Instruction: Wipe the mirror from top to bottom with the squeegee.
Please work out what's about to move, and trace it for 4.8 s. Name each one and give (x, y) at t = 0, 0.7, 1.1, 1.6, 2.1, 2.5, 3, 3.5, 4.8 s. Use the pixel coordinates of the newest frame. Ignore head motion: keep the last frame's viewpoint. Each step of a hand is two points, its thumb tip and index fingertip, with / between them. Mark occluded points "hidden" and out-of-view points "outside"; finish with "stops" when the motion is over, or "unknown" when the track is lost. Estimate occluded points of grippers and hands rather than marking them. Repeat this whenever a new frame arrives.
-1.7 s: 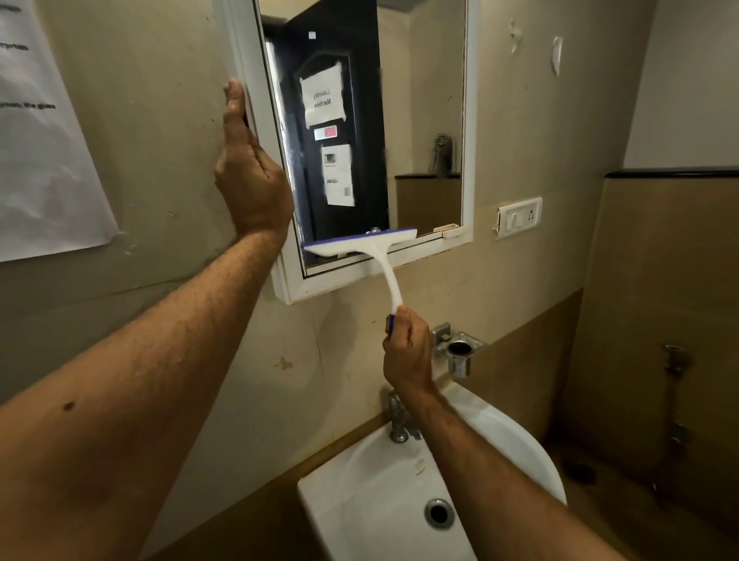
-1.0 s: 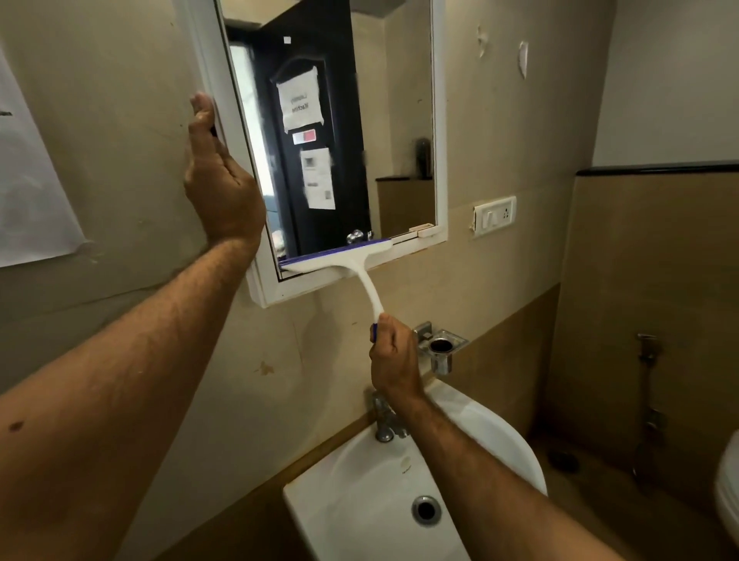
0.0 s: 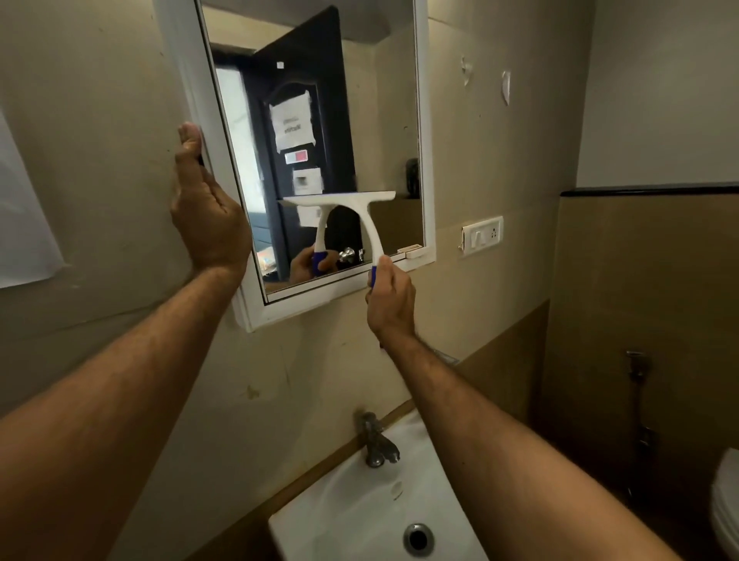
white squeegee with blue grip: (371, 228) (370, 150) (381, 198) (376, 175) (373, 119) (374, 43) (379, 15) (386, 43) (397, 34)
left hand: (198, 163)/(182, 128) (195, 163)/(184, 131) (194, 149)/(185, 122) (192, 136)/(179, 106) (171, 60)/(157, 29) (173, 42)/outside (175, 44)/(156, 0) (178, 47)/outside (177, 54)/(154, 3)
right hand: (384, 257)/(370, 274) (380, 170)/(362, 199) (394, 222)/(379, 244) (387, 199)/(373, 226) (382, 142)/(367, 171) (382, 64)/(370, 76) (390, 36)/(371, 41) (399, 66)/(380, 75) (409, 54)/(390, 65)

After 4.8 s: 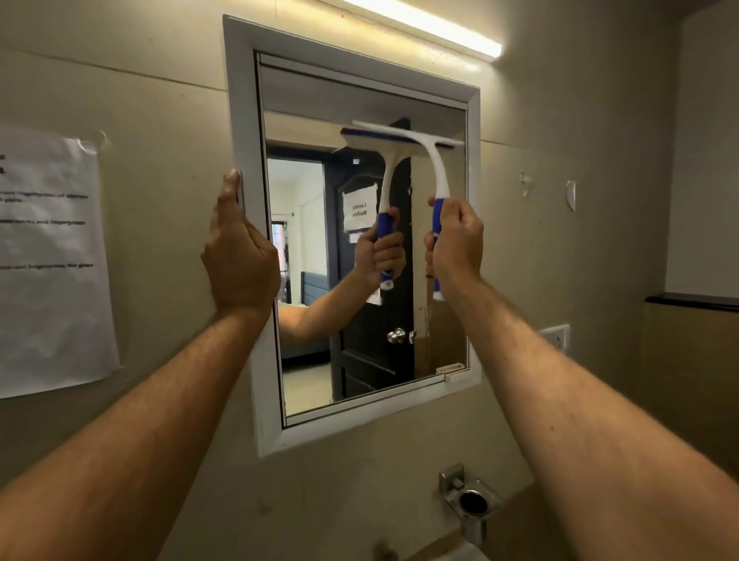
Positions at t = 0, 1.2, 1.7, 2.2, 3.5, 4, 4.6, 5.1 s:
white squeegee with blue grip: (441, 180) (451, 203) (447, 246) (452, 266) (456, 303) (455, 333) (455, 346) (454, 337)
right hand: (452, 199)/(434, 204) (464, 224)/(444, 229) (463, 267)/(444, 268) (465, 286)/(449, 286) (470, 327)/(454, 326) (469, 355)/(452, 354) (470, 372)/(455, 369) (468, 362)/(453, 358)

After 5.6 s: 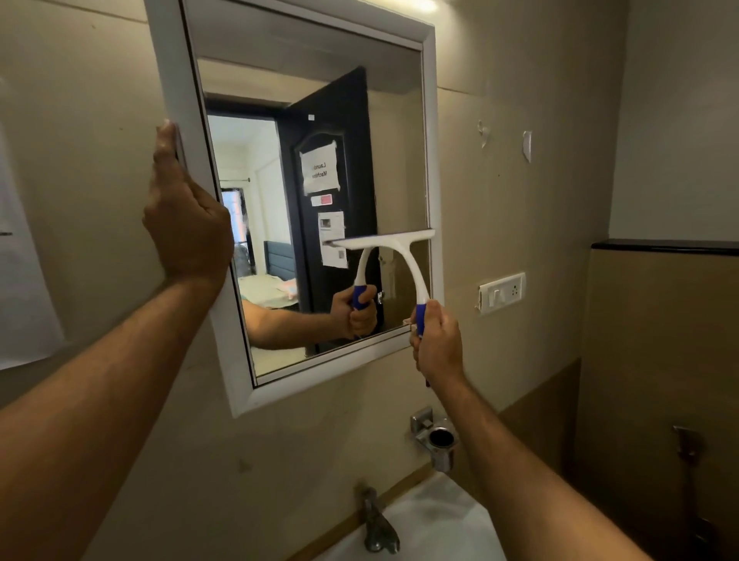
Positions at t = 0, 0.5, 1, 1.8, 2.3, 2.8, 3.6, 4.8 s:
white squeegee with blue grip: (418, 279) (410, 298) (416, 339) (422, 315) (421, 341) (420, 360) (413, 273) (365, 213)
right hand: (431, 300)/(412, 315) (424, 320)/(405, 336) (430, 362)/(413, 378) (433, 338)/(417, 352) (435, 363)/(417, 380) (435, 384)/(419, 400) (426, 294)/(410, 307) (381, 228)/(363, 253)

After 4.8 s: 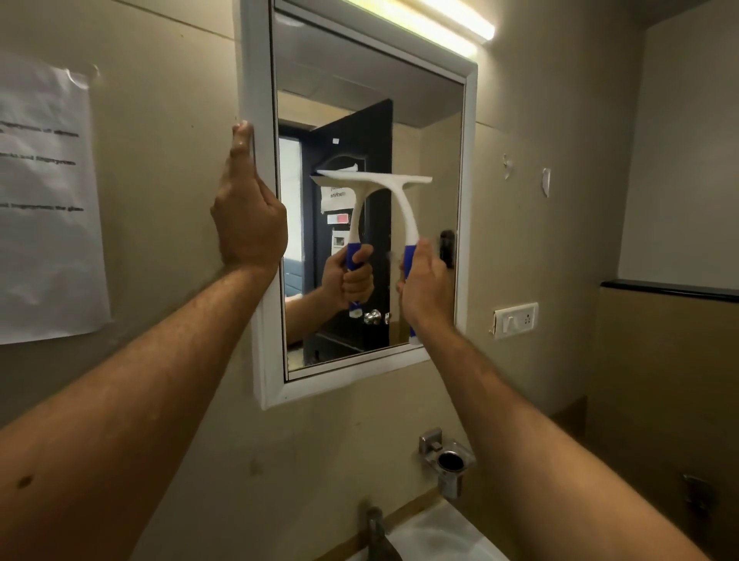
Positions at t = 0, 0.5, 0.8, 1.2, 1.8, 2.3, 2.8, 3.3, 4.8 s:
white squeegee with blue grip: (410, 222) (395, 167) (386, 98) (380, 147) (376, 193) (378, 234) (374, 227) (383, 237) (374, 371)
left hand: (250, 161)/(235, 123) (248, 165)/(234, 124) (253, 164)/(236, 123) (257, 167)/(241, 123) (255, 169)/(240, 123) (257, 168)/(241, 125) (254, 167)/(238, 126) (247, 164)/(237, 129) (248, 175)/(240, 141)
right hand: (424, 238)/(405, 259) (404, 192)/(386, 209) (397, 119)/(375, 135) (391, 165)/(368, 184) (387, 213)/(367, 231) (388, 258)/(371, 275) (386, 252)/(365, 271) (391, 263)/(370, 279) (384, 407)/(370, 420)

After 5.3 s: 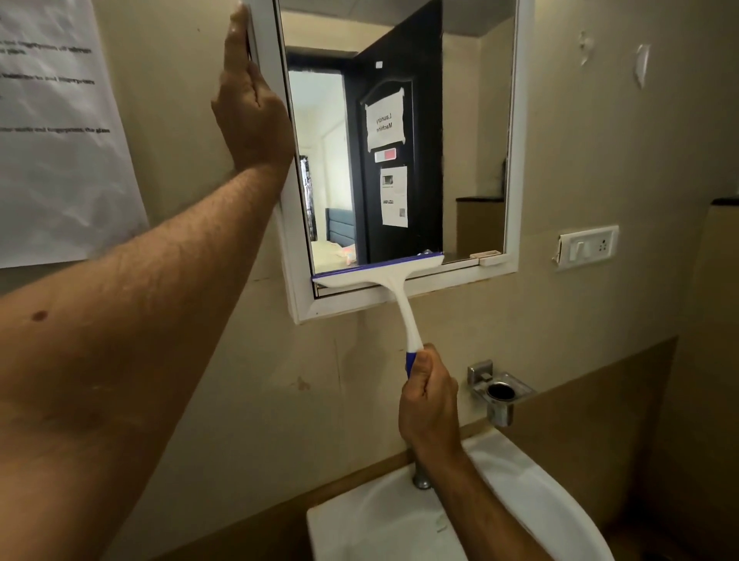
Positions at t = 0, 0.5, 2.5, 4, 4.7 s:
white squeegee with blue grip: (408, 318) (417, 313) (463, 312) (499, 31) (494, 67)
right hand: (421, 354)/(407, 362) (431, 346)/(419, 364) (476, 340)/(465, 353) (513, 47)/(484, 82) (509, 86)/(486, 116)

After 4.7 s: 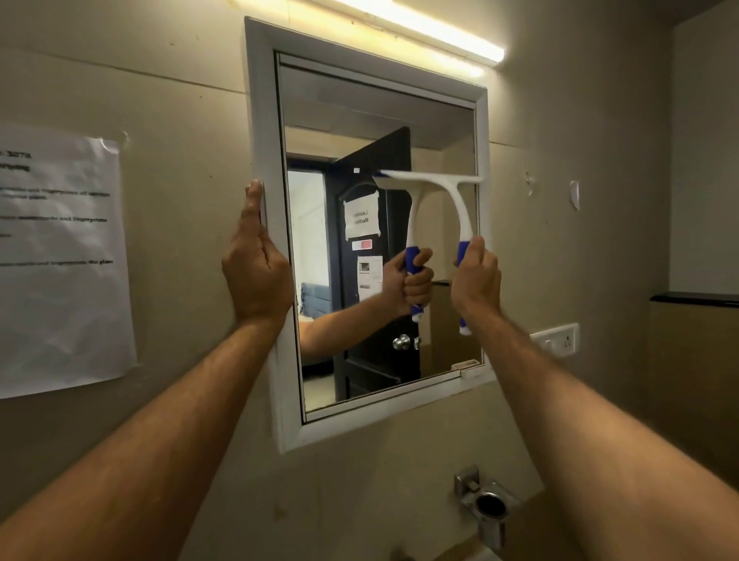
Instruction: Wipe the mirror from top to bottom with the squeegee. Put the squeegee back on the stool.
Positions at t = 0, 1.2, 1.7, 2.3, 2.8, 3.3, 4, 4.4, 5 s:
white squeegee with blue grip: (463, 219) (468, 307) (469, 361) (478, 404) (478, 415) (470, 383) (396, 521) outside outside
left hand: (259, 221)/(248, 184) (261, 222)/(248, 186) (258, 227)/(250, 189) (255, 225)/(250, 188) (254, 222)/(247, 190) (242, 253)/(238, 204) (129, 502)/(149, 419) outside outside
right hand: (477, 235)/(459, 254) (479, 330)/(467, 340) (481, 390)/(474, 393) (493, 430)/(477, 451) (494, 442)/(481, 460) (458, 411)/(461, 423) (384, 556)/outside outside outside

